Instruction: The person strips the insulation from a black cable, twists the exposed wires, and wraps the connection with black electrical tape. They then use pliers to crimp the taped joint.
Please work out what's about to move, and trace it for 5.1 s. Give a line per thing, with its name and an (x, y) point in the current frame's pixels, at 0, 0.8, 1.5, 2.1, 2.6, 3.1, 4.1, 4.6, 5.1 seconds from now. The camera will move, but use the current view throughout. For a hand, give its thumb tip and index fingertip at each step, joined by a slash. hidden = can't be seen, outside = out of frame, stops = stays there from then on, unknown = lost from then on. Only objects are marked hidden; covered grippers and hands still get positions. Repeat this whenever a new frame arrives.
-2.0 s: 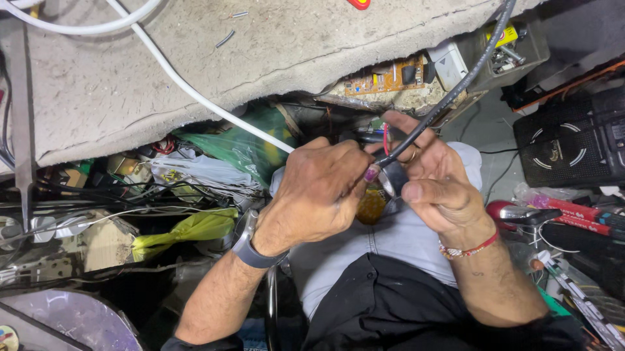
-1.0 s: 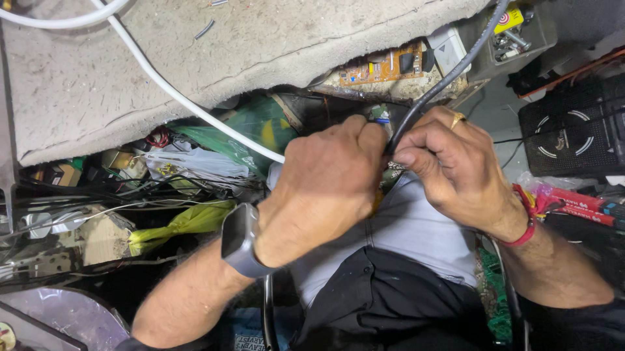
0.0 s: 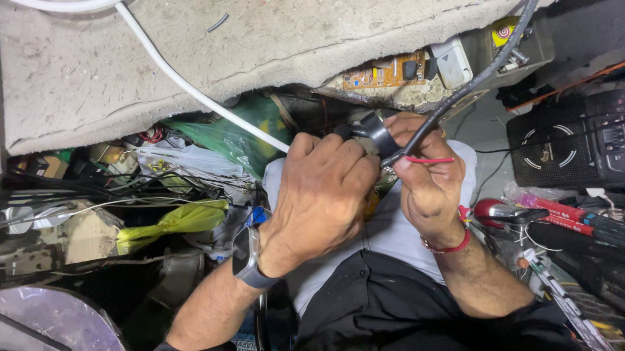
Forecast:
black electrical tape roll: (376, 136) (398, 194) (398, 192) (366, 146) (402, 186) (383, 185) hidden hidden (606, 31)
black cable: (478, 80) (475, 79) (471, 81) (469, 81) (475, 84) (469, 86) (406, 72) (375, 50) (341, 27)
white cable: (174, 78) (172, 73) (171, 71) (170, 75) (172, 75) (170, 81) (178, 99) (166, 94) (153, 88)
left hand: (367, 184)/(371, 167) (371, 181)/(361, 177) (361, 185)/(366, 165) (362, 189)/(358, 181) (364, 178)/(371, 154) (384, 165)/(369, 156) (381, 107)/(364, 102) unknown
right hand: (396, 160)/(389, 149) (407, 218)/(381, 122) (452, 223)/(366, 120) (384, 170)/(387, 132) (469, 182)/(376, 127) (393, 195)/(430, 112) (386, 115)/(373, 100) (380, 77)/(379, 98) (575, 69)/(596, 35)

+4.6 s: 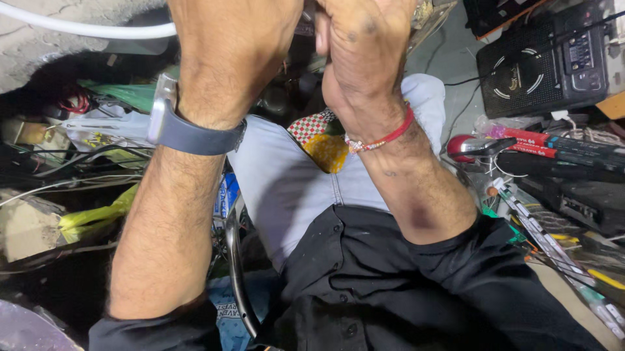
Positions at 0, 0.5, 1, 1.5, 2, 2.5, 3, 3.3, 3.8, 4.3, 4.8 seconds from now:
white cable: (2, 8) outside outside outside outside outside outside outside outside outside outside
right hand: outside/(321, 6) outside outside outside outside outside outside outside outside outside outside

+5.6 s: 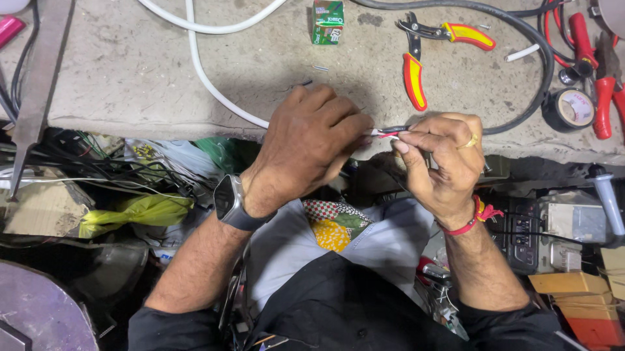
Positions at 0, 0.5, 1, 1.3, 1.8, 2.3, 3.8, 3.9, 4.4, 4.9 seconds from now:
red and yellow wire cutters: (430, 47) (430, 47) (430, 47) (430, 47) (425, 52) (555, 87) (391, 186) stops
black cable: (542, 90) (540, 94) (550, 82) (484, 132) (471, 129) (457, 129) (520, 111) stops
white cable: (203, 79) (205, 77) (202, 70) stops
left hand: (364, 145)/(366, 126) (372, 151)/(374, 135) (370, 147)/(371, 134) (370, 148)/(370, 136) (368, 151)/(368, 139) (366, 155)/(372, 138) (364, 155)/(371, 137) (364, 156)/(371, 137) (361, 152)/(374, 134) (361, 150)/(372, 130)
right hand: (398, 138)/(407, 137) (391, 141)/(404, 140) (427, 124)/(450, 98) (403, 80)/(454, 11) (400, 103)/(448, 28) (527, 140)/(536, 68) (402, 217)/(365, 188) (404, 216)/(365, 189) stops

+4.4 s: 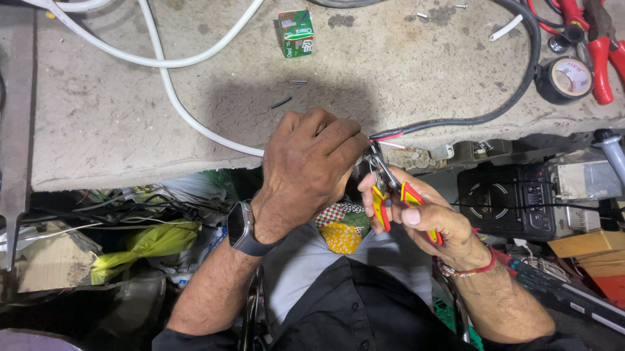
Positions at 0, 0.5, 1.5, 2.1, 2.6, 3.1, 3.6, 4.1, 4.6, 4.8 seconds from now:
red and yellow wire cutters: (394, 189) (392, 189) (393, 191) (395, 190) (394, 191) (395, 189) (394, 186) (396, 186) (317, 217) (338, 233)
left hand: (354, 160)/(364, 140) (354, 157)/(362, 137) (355, 160)/(361, 138) (364, 162)/(365, 144) (349, 156)/(358, 137) (366, 127)/(362, 125) (404, 133)/(397, 108) (408, 138)/(395, 110) (408, 131)/(389, 106) (415, 134)/(398, 98)
right hand: (412, 218)/(363, 190) (411, 218)/(365, 190) (409, 220)/(372, 192) (408, 220)/(372, 191) (407, 219)/(372, 191) (406, 219)/(373, 190) (406, 220)/(379, 192) (411, 235)/(384, 199) (336, 267)/(303, 221) (360, 271)/(327, 224)

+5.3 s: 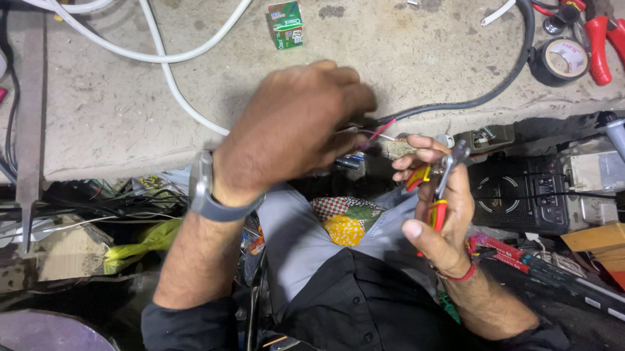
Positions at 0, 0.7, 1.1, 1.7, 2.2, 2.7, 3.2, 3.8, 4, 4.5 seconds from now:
red and yellow wire cutters: (436, 187) (416, 179) (421, 173) (436, 152) (387, 198) (379, 182) (379, 179) (378, 178) (382, 176) (390, 182)
left hand: (361, 140)/(360, 114) (360, 158)/(359, 129) (354, 143)/(364, 115) (353, 136)/(355, 122) (352, 136)/(348, 127) stops
right hand: (411, 225)/(425, 153) (399, 215)/(401, 140) (412, 215)/(400, 142) (456, 191)/(405, 132) (370, 239)/(365, 174) (374, 217)/(358, 169) (369, 213)/(358, 160) (369, 212)/(357, 163) (385, 210)/(356, 164) (410, 216)/(362, 177)

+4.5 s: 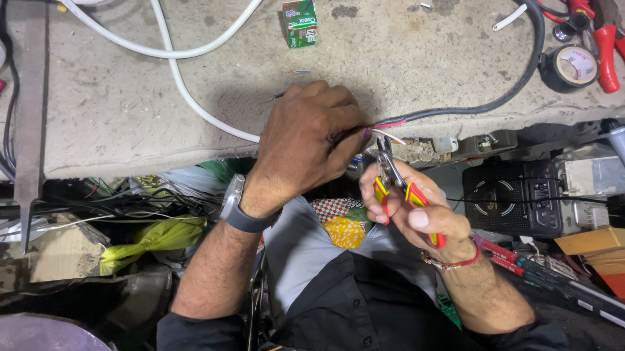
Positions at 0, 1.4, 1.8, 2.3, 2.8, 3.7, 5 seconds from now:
red and yellow wire cutters: (399, 185) (397, 169) (397, 168) (397, 171) (414, 205) (411, 177) (415, 175)
left hand: (361, 136)/(360, 128) (364, 148)/(371, 129) (361, 147)/(372, 130) (363, 145)/(369, 133) (212, 190)/(209, 197) (251, 228)/(251, 214) (411, 128)/(411, 107)
right hand: (421, 220)/(370, 180) (413, 203)/(371, 166) (411, 202)/(372, 169) (399, 206)/(371, 171) (435, 240)/(382, 201) (430, 208)/(381, 178) (422, 211)/(390, 177)

